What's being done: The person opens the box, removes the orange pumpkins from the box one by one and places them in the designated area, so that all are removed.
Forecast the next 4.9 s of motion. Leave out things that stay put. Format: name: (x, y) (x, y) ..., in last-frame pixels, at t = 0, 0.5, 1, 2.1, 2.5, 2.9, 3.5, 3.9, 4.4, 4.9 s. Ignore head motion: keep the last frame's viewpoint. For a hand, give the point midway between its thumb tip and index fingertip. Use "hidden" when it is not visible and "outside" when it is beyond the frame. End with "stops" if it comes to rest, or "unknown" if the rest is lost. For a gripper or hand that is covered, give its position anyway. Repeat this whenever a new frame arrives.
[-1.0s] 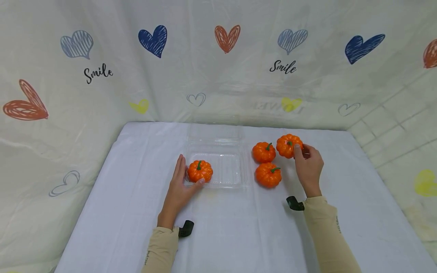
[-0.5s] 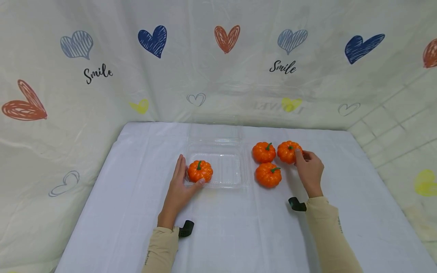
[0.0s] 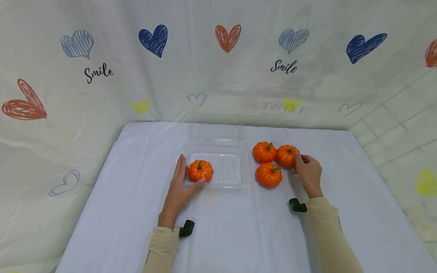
right hand: (304, 154) (305, 155) (311, 153) (290, 140) (267, 142) (248, 144) (220, 154) (211, 162) (207, 169) (208, 169)

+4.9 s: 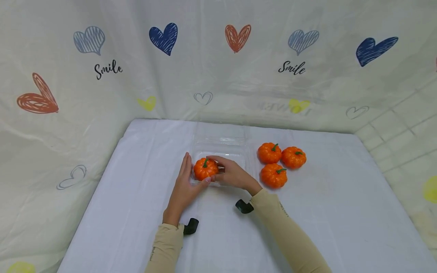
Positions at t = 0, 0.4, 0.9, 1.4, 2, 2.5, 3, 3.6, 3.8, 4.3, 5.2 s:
small orange pumpkin: (206, 169) (208, 164) (213, 162) (223, 161) (238, 160) (253, 156) (269, 156) (287, 159) (291, 160) (301, 165) (301, 177)
right hand: (213, 168) (216, 163) (222, 161) (232, 160) (247, 160) (265, 157) (281, 157) (300, 158) (304, 159) (314, 165) (313, 177)

